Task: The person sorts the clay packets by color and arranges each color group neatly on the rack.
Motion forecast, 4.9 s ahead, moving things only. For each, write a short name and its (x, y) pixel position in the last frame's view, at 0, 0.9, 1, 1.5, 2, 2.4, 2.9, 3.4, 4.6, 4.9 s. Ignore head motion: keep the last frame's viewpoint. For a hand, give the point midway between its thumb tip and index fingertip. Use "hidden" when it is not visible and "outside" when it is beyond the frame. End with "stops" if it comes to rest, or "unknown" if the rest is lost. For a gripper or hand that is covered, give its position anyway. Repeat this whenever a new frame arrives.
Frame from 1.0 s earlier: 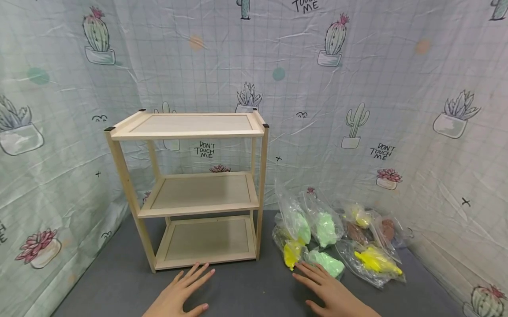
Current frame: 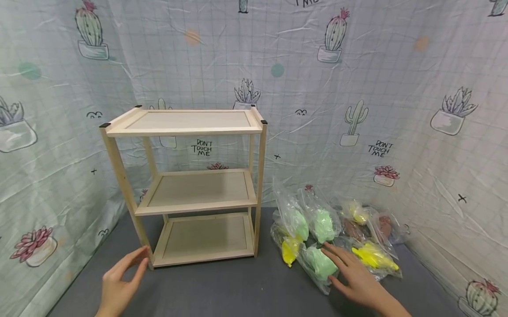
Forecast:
bagged light green clay: (321, 262) (321, 262) (321, 262) (319, 265) (318, 267) (318, 267) (319, 267) (326, 262) (336, 199) (333, 166)
left hand: (145, 254) (135, 229) (137, 228) (142, 231) stops
right hand: (323, 265) (315, 260) (314, 260) (311, 265) (309, 269) (307, 270) (311, 268) (320, 262) (333, 199) (329, 168)

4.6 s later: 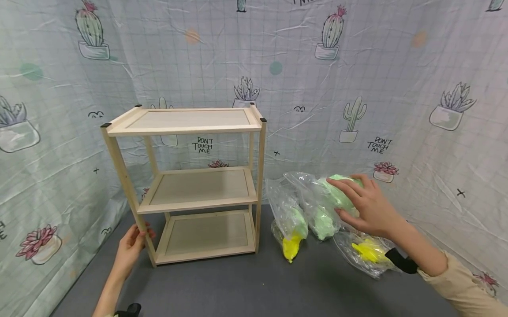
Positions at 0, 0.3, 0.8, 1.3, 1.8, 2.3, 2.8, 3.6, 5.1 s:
bagged light green clay: (333, 194) (330, 161) (296, 117) (243, 107) (226, 109) (226, 112) (231, 113) (194, 111) (150, 108)
right hand: (331, 194) (328, 164) (295, 116) (237, 104) (219, 102) (224, 112) (231, 121) (195, 125) (173, 143)

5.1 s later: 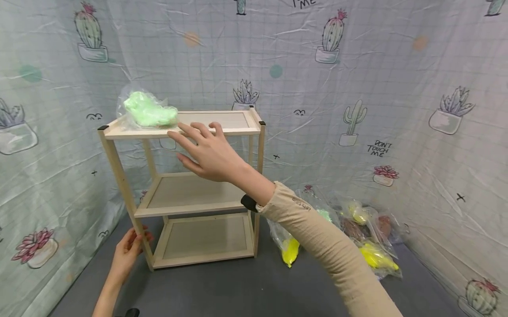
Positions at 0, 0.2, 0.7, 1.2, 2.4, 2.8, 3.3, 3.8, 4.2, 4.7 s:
small green clay in large clear bag: (278, 232) (278, 232) (278, 232) (278, 232) (292, 219) (291, 220) (292, 222) (293, 223) (294, 223) (298, 221)
right hand: (170, 145) (188, 156) (242, 189) (279, 200) (293, 216) (288, 219) (290, 225) (293, 226) (295, 225) (300, 226)

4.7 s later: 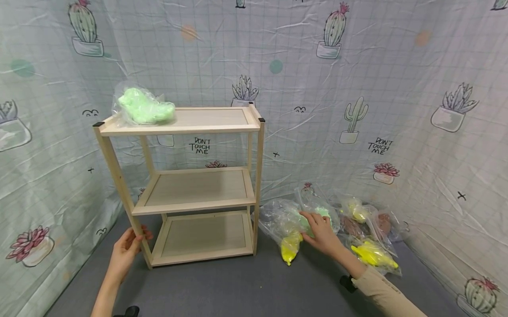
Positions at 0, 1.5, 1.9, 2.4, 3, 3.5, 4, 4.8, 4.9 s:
small green clay in large clear bag: (297, 220) (321, 195) (328, 168) (317, 126) (264, 97) (218, 97) (210, 106) (202, 118) (201, 117)
right hand: (299, 224) (327, 196) (339, 165) (330, 124) (279, 92) (231, 94) (224, 104) (234, 117) (231, 117)

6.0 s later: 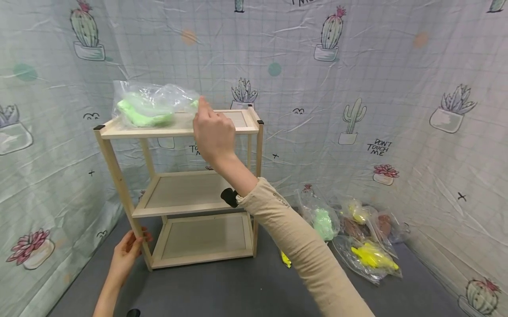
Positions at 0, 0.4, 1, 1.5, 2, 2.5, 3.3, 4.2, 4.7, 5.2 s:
small green clay in large clear bag: (176, 103) (165, 105) (169, 107) (173, 109) stops
right hand: (198, 104) (174, 113) (186, 123) (223, 156) (258, 183) (289, 194) (322, 205) (318, 217) (312, 222) (310, 225)

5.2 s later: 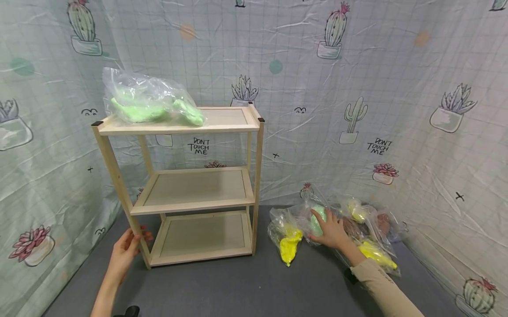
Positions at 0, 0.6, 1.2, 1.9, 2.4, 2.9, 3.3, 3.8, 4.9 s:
bagged light green clay: (316, 221) (316, 220) (319, 217) (329, 189) (323, 167) (321, 123) (298, 93) (249, 94) (235, 108)
right hand: (309, 224) (311, 221) (314, 217) (326, 188) (325, 165) (327, 119) (306, 81) (255, 74) (238, 117)

